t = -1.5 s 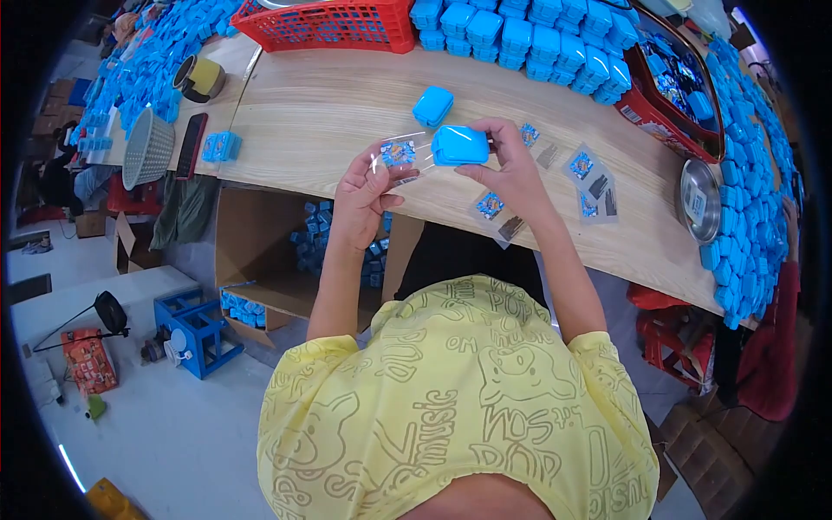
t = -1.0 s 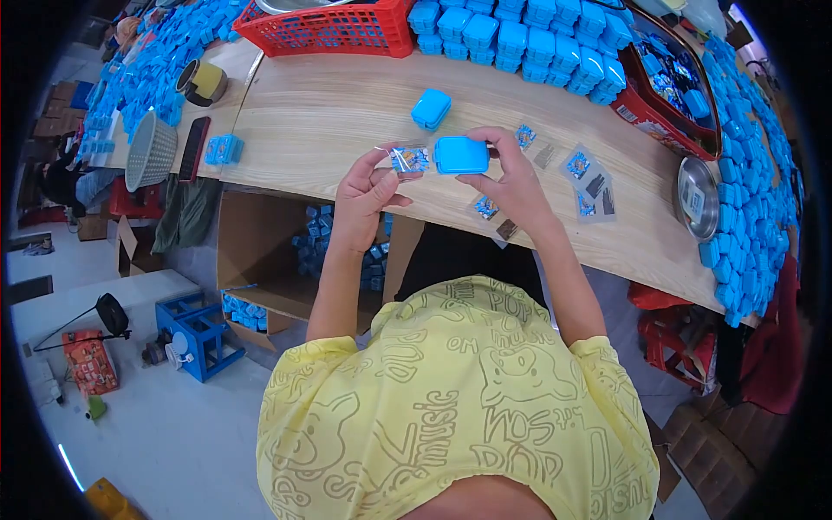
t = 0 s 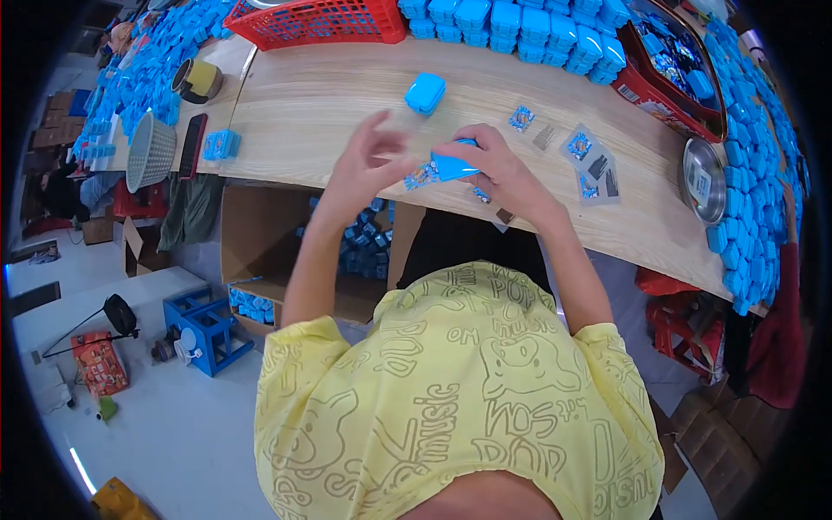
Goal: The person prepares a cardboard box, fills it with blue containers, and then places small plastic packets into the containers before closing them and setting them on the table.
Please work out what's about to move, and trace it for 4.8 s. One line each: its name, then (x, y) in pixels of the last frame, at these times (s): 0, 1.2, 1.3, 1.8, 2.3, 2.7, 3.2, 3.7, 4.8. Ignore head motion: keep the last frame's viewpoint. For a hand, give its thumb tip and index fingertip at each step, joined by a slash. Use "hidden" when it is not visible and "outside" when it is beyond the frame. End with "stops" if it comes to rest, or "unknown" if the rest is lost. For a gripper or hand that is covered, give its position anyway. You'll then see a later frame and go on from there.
blue plastic container: (455, 161) (461, 154) (460, 155) (461, 154) (455, 158) (451, 160) (448, 160) (444, 152) (240, 144)
clear printed plastic packet: (422, 174) (452, 167) (451, 165) (459, 158) (453, 161) (449, 163) (446, 164) (443, 155) (237, 145)
left hand: (404, 151)/(370, 110) (463, 141)/(446, 125) (462, 137)/(441, 123) (461, 130)/(442, 123) (456, 133)/(437, 125) (450, 134)/(433, 127) unknown
right hand: (466, 179)/(441, 148) (454, 212)/(476, 119) (453, 216)/(472, 121) (451, 182)/(481, 116) (448, 187)/(473, 118) (447, 186)/(468, 119) (443, 188)/(466, 120) (436, 182)/(464, 115) (510, 199)/(512, 174)

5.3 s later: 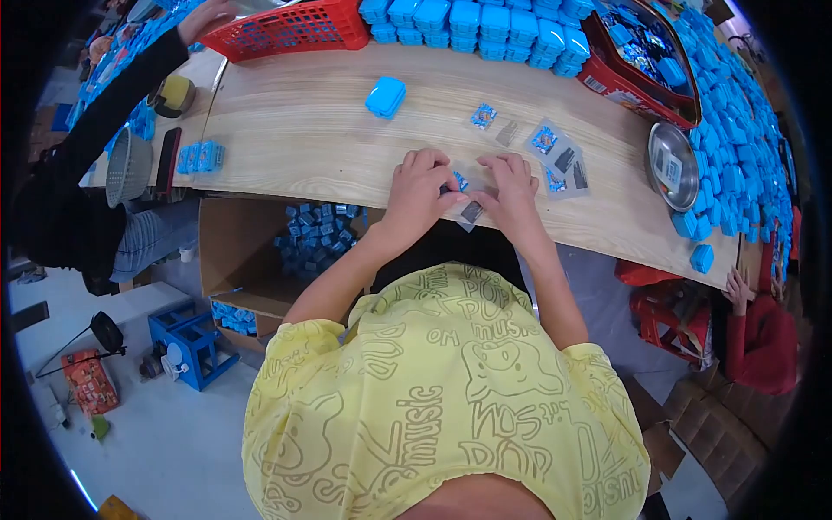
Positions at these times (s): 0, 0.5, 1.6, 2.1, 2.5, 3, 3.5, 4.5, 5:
clear printed plastic packet: (459, 188) (454, 186) (432, 163) (400, 158) (428, 175) (441, 158) (437, 150) (415, 162) (325, 146)
left hand: (456, 196)/(454, 171) (452, 189)/(449, 165) (432, 176)/(424, 156) (401, 162)/(390, 153) (432, 180)/(422, 172) (424, 155)/(425, 158) (409, 146)/(418, 154) (414, 178)/(418, 171) (315, 157)/(320, 139)
right hand: (476, 195)/(482, 165) (472, 198)/(470, 173) (472, 190)/(483, 157) (471, 182)/(481, 147) (441, 181)/(445, 160) (454, 160)/(455, 167) (462, 159)/(455, 157) (431, 162)/(433, 151) (398, 119)/(377, 89)

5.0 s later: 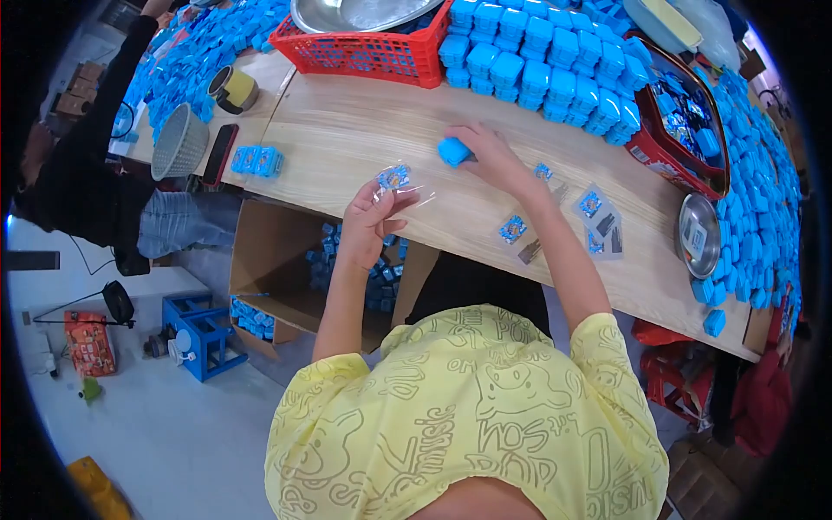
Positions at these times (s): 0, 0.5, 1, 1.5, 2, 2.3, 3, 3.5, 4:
blue plastic container: (455, 151) (483, 172) (499, 192) (504, 196) (504, 200) (503, 203) (508, 205) (512, 208) (502, 222)
clear printed plastic packet: (397, 181) (425, 181) (443, 190) (464, 201) (462, 199) (466, 202) (487, 205) (494, 207) (488, 239)
left hand: (390, 191)/(393, 173) (415, 191)/(418, 170) unknown
right hand: (466, 166)/(452, 135) (475, 197)/(485, 156) (487, 215)/(498, 173) (498, 218)/(503, 179) (500, 220)/(505, 182) (501, 222)/(509, 182) (499, 222)/(512, 179) (503, 222)/(500, 188) (501, 246)/(497, 191)

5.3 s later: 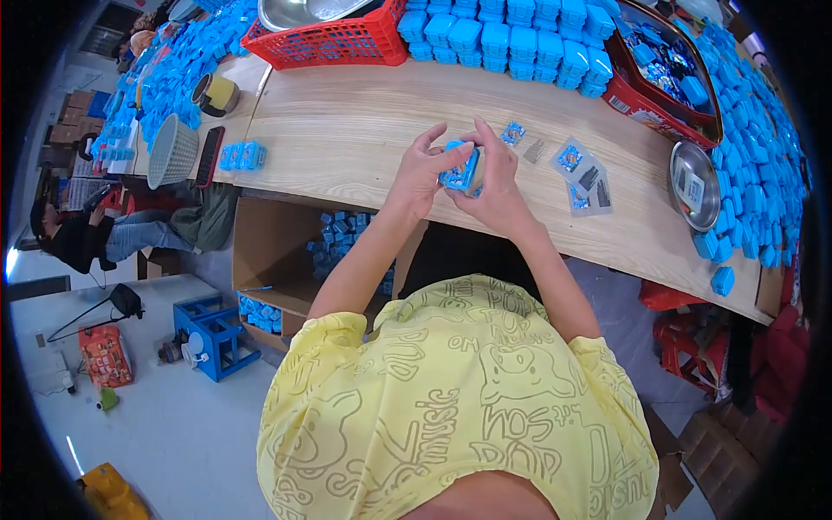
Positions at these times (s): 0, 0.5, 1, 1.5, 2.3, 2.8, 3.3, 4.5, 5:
blue plastic container: (459, 165) (457, 164) (438, 161) (291, 152) (264, 156) stops
clear printed plastic packet: (455, 170) (454, 168) (436, 163) (289, 155) (261, 155) stops
clear printed plastic packet: hidden hidden hidden (486, 192) (499, 182) (498, 172) (475, 182) (482, 169) (487, 178)
left hand: (467, 148)/(443, 130) (467, 156)/(440, 134) (451, 177)/(425, 148) (296, 158)/(285, 154) (370, 163)/(361, 140) (488, 182)/(484, 184) (466, 175)/(464, 179) (453, 155)/(464, 164) (467, 171)/(465, 175)
right hand: (454, 192)/(479, 124) (450, 187)/(480, 123) (440, 193)/(464, 131) (496, 192)/(504, 161) (501, 198)/(511, 177) (509, 182)/(511, 171) (503, 180)/(507, 181) (506, 175)/(497, 179) (499, 178)/(504, 171)

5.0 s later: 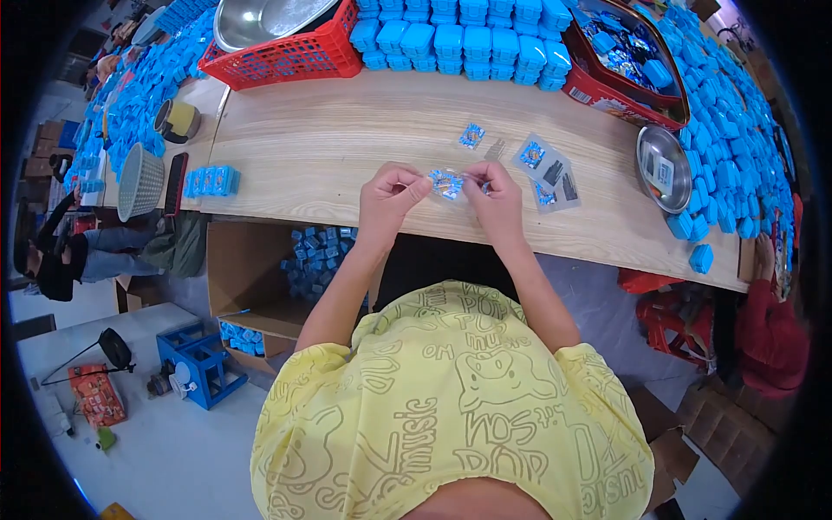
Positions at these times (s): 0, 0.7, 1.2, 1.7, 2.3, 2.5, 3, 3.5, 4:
clear printed plastic packet: (447, 185) (431, 184) (378, 94) (391, 68) (393, 97) (396, 122) (370, 151) (344, 132) (331, 203)
row of stacked blue containers: (463, 51) (463, 51) (463, 51) (463, 51) (466, 62) (477, 81) (487, 97) stops
blue plastic container: (364, 34) (364, 34) (364, 34) (364, 34) (360, 47) (354, 74) (347, 85) (352, 103) (348, 170)
left hand: (426, 180)/(424, 184) (416, 186)/(416, 181) (363, 89)/(367, 93) (384, 65)/(383, 69) (382, 88)/(382, 91) (386, 111)/(385, 115) (355, 143)/(356, 145) (339, 123)/(335, 123) (320, 204)/(326, 198)
right hand: (460, 183)/(464, 176) (449, 174)/(452, 167) (549, 109)/(566, 95) (546, 97)/(557, 78) (552, 113)/(559, 89) (565, 133)/(570, 109) (582, 154)/(598, 129) (551, 174)/(573, 147) (377, 207)/(373, 179)

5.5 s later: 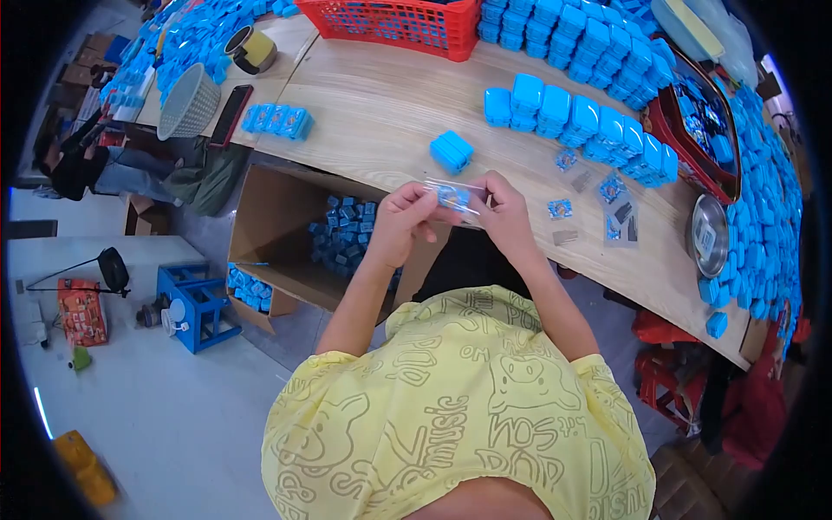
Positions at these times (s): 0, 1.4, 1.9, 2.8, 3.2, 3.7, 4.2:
clear printed plastic packet: (454, 199) (442, 176) (455, 183) (488, 227) (493, 219) (505, 206) (509, 208)
blue plastic container: (451, 152) (498, 182) (498, 189) (515, 206) (514, 191) (512, 197) (512, 205)
left hand: (432, 194)/(438, 195) (425, 181)/(428, 159) (439, 189)/(441, 163) (499, 212)/(492, 172) (520, 199)/(503, 168) (521, 185)/(498, 157) (525, 186)/(498, 157)
right hand: (466, 201)/(470, 184) (512, 178)/(502, 165) (510, 189)/(505, 168) (509, 200)/(514, 177) (533, 191)/(525, 165) (495, 230)/(537, 165) (502, 226)/(542, 168)

